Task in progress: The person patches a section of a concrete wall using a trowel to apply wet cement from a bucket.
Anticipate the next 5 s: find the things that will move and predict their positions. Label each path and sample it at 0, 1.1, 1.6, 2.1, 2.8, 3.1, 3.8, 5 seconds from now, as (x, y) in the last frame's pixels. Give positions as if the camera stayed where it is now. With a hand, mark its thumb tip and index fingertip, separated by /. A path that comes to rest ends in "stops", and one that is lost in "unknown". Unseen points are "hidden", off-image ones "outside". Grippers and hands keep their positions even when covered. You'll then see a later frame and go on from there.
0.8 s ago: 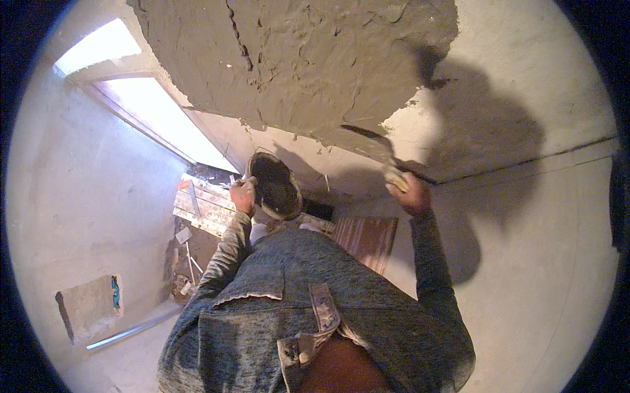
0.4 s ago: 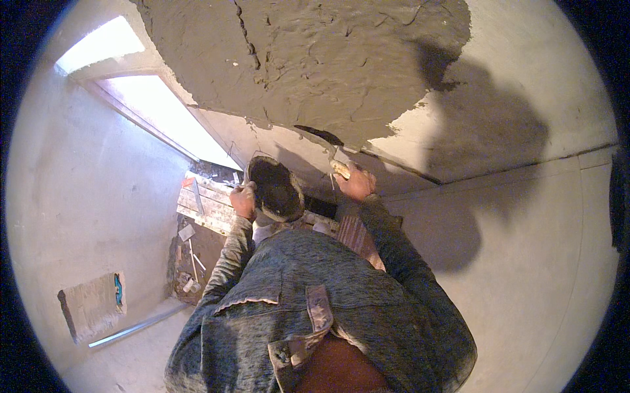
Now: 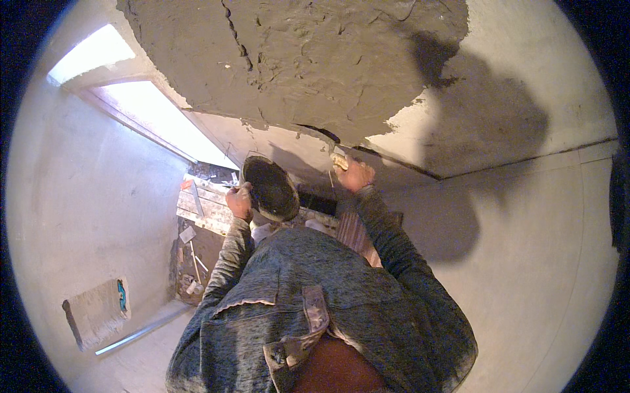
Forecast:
black cement bucket: (270, 190) (280, 189) (278, 188) (278, 185) (272, 191) (268, 191) (269, 187) (248, 178)
wooden-handled metal trowel: (328, 146) (377, 152) (376, 142) (402, 114) (339, 145) (338, 138) (376, 97) (267, 189)
left hand: (249, 184)/(247, 190) (256, 185)/(253, 189) (255, 181)/(254, 188) (255, 178)/(253, 185) (249, 185)/(247, 191) (246, 187)/(244, 194) (246, 181)/(243, 189) (230, 166)/(220, 173)
right hand: (336, 169)/(348, 159) (389, 179)/(399, 169) (388, 168)/(401, 157) (421, 153)/(434, 139) (353, 170)/(365, 157) (354, 163)/(367, 150) (389, 146)/(400, 135) (286, 201)/(281, 186)

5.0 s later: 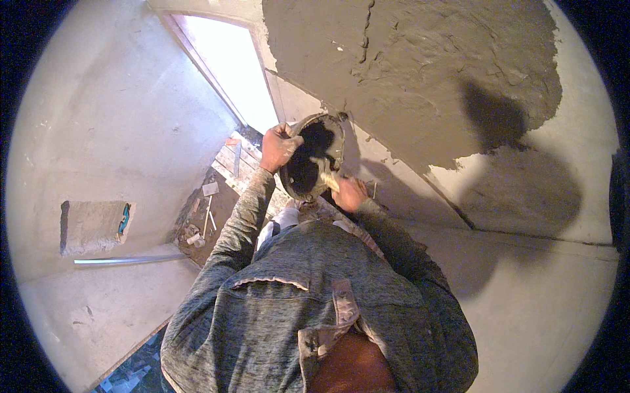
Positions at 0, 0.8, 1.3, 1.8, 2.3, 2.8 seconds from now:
black cement bucket: (312, 157) (295, 145) (289, 138) (269, 133) (275, 129) (276, 119)
wooden-handled metal trowel: (322, 175) (321, 149) (317, 151) (282, 161) (278, 157) (293, 147)
left hand: (300, 139)/(288, 141) (284, 128)/(273, 131) (286, 121)/(276, 119) (270, 120)/(263, 117) (261, 112)/(253, 113) (251, 106)/(247, 110)
right hand: (336, 192)/(335, 176) (349, 170)/(352, 152) (340, 161)/(334, 151) (291, 182)/(287, 165) (295, 185)/(291, 171) (311, 177)/(315, 159)

